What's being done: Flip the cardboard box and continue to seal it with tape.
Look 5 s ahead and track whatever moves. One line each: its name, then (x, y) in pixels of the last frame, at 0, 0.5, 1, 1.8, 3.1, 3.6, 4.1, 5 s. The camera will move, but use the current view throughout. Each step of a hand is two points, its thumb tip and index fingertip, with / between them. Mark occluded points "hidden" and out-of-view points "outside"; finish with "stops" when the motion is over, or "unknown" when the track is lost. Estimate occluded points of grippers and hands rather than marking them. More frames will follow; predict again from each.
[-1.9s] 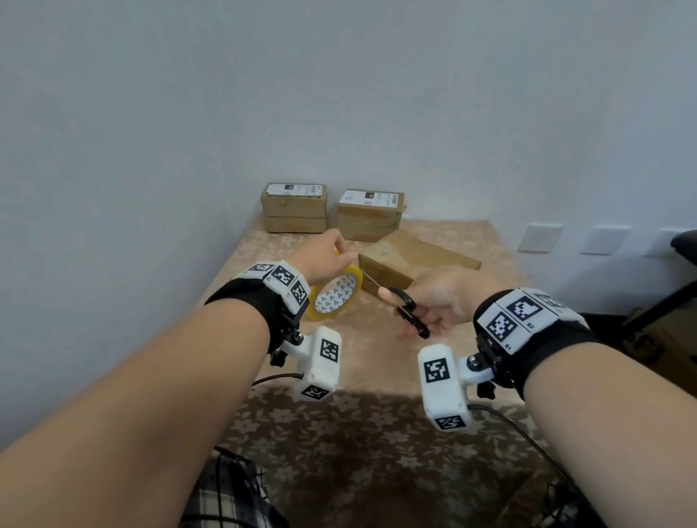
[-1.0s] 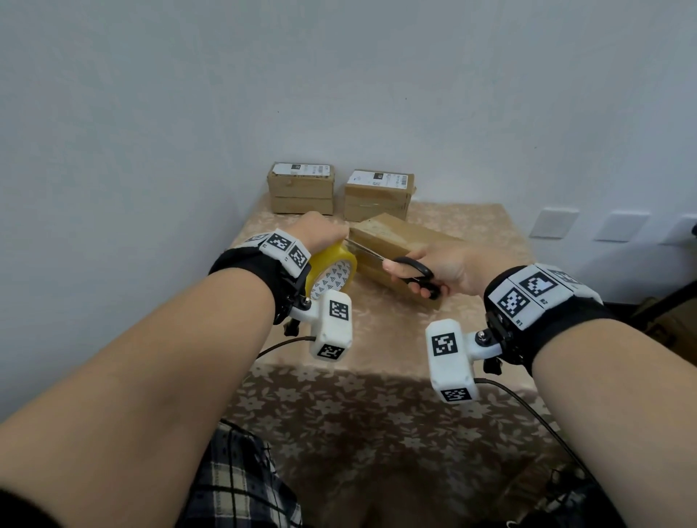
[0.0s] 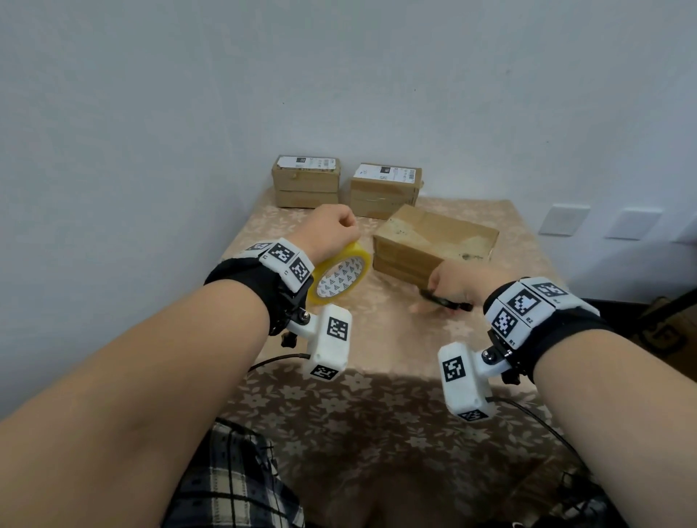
yellow packing tape roll: (340, 275) (340, 266) (329, 265) (343, 268) (355, 272) (356, 277) (358, 279) (303, 258)
black-handled scissors: (433, 296) (402, 296) stops
flat cardboard box: (433, 246) (429, 255) (433, 246) (446, 252) stops
left hand: (357, 229)/(357, 235) (346, 217)/(347, 223) (341, 218)/(344, 224) (356, 222)/(357, 226) (376, 226)/(374, 230) (375, 227)/(373, 234) (381, 232)/(376, 230) (341, 253)/(331, 241)
right hand: (418, 298)/(441, 306) (406, 233)/(412, 239) (389, 254)/(395, 218) (398, 220)/(395, 212) (387, 225)/(390, 230) (381, 238)/(383, 233) (380, 234)/(386, 236) (390, 232)/(407, 256)

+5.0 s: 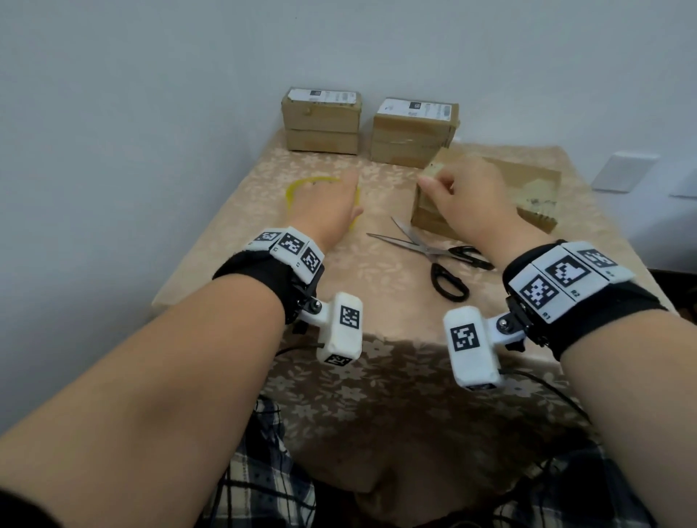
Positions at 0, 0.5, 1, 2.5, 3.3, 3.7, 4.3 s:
yellow packing tape roll: (316, 196) (339, 182) (339, 182) (339, 182) (339, 182) (339, 182) (338, 199)
flat cardboard box: (490, 197) (492, 199) (478, 161) (443, 198) (416, 159) (439, 182) (428, 190)
left hand: (361, 201)/(349, 187) (444, 188)/(445, 179) (451, 169)/(407, 147) (435, 197)/(405, 147) (390, 130)/(374, 124) (425, 177)/(423, 138) (363, 222)/(345, 208)
right hand: (423, 175)/(442, 204) (527, 189)/(526, 181) (507, 197)/(547, 140) (476, 150)/(491, 140) (481, 174)/(501, 159) (457, 175)/(468, 129) (442, 179)/(437, 134)

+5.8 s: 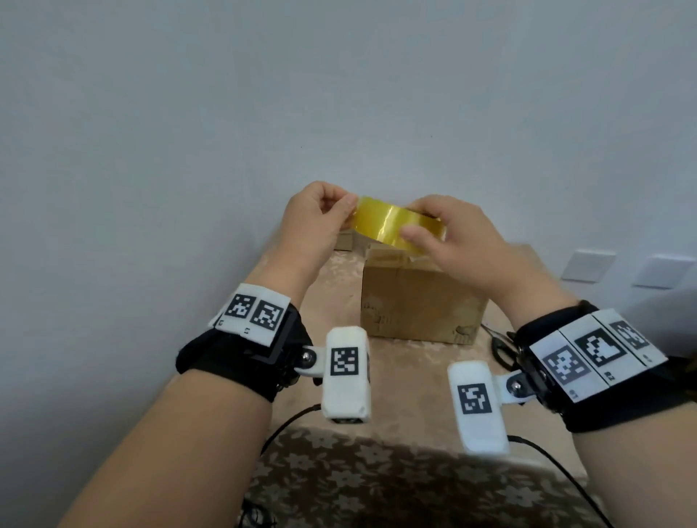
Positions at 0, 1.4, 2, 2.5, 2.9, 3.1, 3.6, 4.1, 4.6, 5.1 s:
yellow packing tape roll: (397, 224) (408, 235) (407, 241) (411, 234) (471, 237) (476, 245) (473, 251) (482, 250) (512, 232) (518, 245)
left hand: (350, 197)/(350, 202) (346, 264)/(350, 269) (358, 279)/(346, 277) (402, 261)/(379, 234) (398, 257)/(380, 237) (398, 260)/(381, 234) (424, 291)/(400, 253) (427, 292)/(389, 255) (424, 298)/(393, 242) (446, 308)/(431, 252)
right hand: (397, 224)/(396, 221) (391, 190)/(389, 186) (387, 194)/(386, 191) (406, 182)/(427, 205) (429, 196)/(459, 190) (431, 196)/(454, 200) (420, 206)/(441, 207) (447, 179)/(455, 215) (457, 199)/(491, 208) (460, 210)/(477, 210)

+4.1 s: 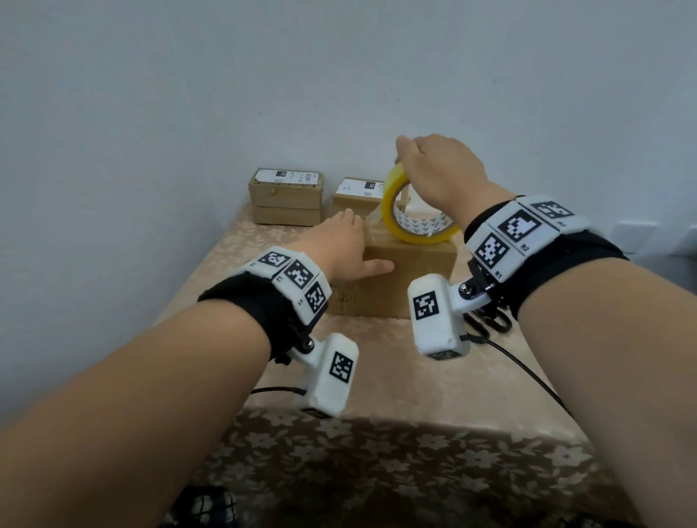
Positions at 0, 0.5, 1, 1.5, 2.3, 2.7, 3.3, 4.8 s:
yellow packing tape roll: (421, 207) (445, 196) (461, 208) (455, 208) (459, 197) (488, 242) (487, 244) (465, 291)
flat cardboard box: (392, 277) (390, 269) (391, 274) (392, 271) (366, 265) (368, 266) (368, 267) (364, 261)
left hand: (388, 262)/(352, 226) (386, 268)/(355, 211) (408, 278)/(394, 221) (421, 270)/(396, 216) (399, 250)/(374, 211) (403, 252)/(376, 212) (401, 252)/(377, 211) (434, 259)/(391, 231)
right hand: (405, 140)/(414, 179) (416, 162)/(450, 170) (420, 174)/(439, 174) (414, 173)/(431, 174) (422, 160)/(460, 161) (448, 208)/(486, 208) (450, 209)/(483, 216) (437, 237)/(434, 234)

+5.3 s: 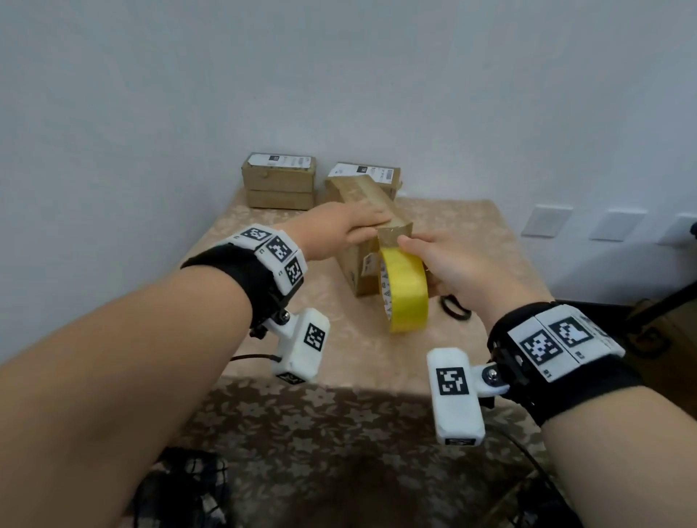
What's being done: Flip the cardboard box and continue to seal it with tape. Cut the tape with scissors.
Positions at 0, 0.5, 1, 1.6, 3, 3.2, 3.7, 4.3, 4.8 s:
yellow packing tape roll: (403, 288) (394, 293) (400, 292) (403, 289) (325, 274) (316, 280) (318, 275) (323, 278) (324, 276)
black-handled scissors: (451, 304) (451, 304) (451, 304) (451, 304) (451, 304) (451, 304) (451, 304) (451, 304) (450, 289)
flat cardboard box: (368, 232) (371, 234) (376, 232) (380, 230) (391, 231) (389, 233) (390, 232) stops
left hand: (373, 231)/(387, 216) (399, 233)/(381, 223) (398, 231)/(390, 218) (398, 237)/(395, 211) (344, 251)/(344, 234) (336, 252)/(336, 233) (338, 252)/(326, 232) (344, 243)/(329, 234) (357, 238)/(342, 215)
right hand: (394, 237)/(386, 241) (384, 250)/(409, 239) (379, 261)/(378, 253) (376, 271)/(376, 250) (345, 221)/(351, 192) (342, 221)/(347, 193) (345, 218)/(352, 194) (423, 246)/(422, 242) (452, 295)/(462, 282)

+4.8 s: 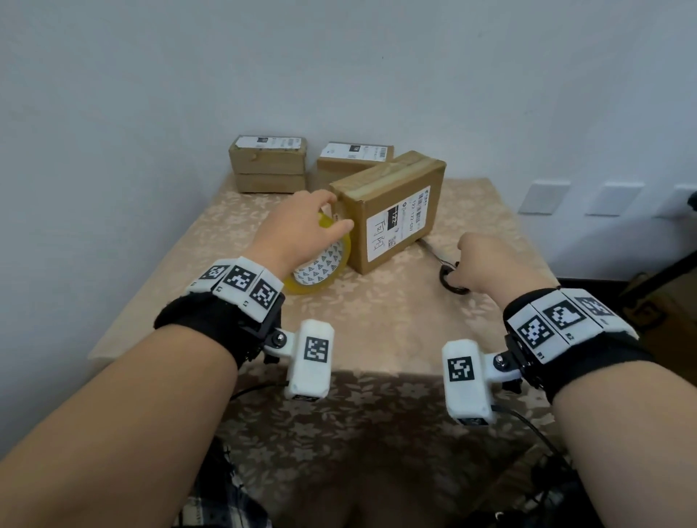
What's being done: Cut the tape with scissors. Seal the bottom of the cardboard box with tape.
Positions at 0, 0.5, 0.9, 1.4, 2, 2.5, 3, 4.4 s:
yellow packing tape roll: (319, 259) (332, 257) (336, 257) (320, 255) (304, 265) (311, 265) (309, 265) (338, 273)
black-handled scissors: (450, 266) (493, 251) (388, 156) (351, 168) (352, 168) (484, 238) (430, 278) (436, 264)
flat cardboard box: (388, 210) (388, 210) (412, 211) (409, 211) (406, 210) (407, 210) (407, 210) (332, 196)
left hand: (352, 218)/(336, 196) (358, 218)/(347, 190) (361, 223)/(356, 199) (343, 222)/(341, 211) (330, 232)/(329, 222) (335, 226)/(330, 222) (331, 224)/(328, 220) (348, 228)/(330, 188)
right hand: (451, 274)/(461, 260) (497, 258)/(501, 262) (380, 185)/(403, 160) (368, 197)/(383, 167) (366, 195)/(383, 169) (469, 252)/(500, 246) (430, 275)/(444, 272) (330, 224)/(346, 241)

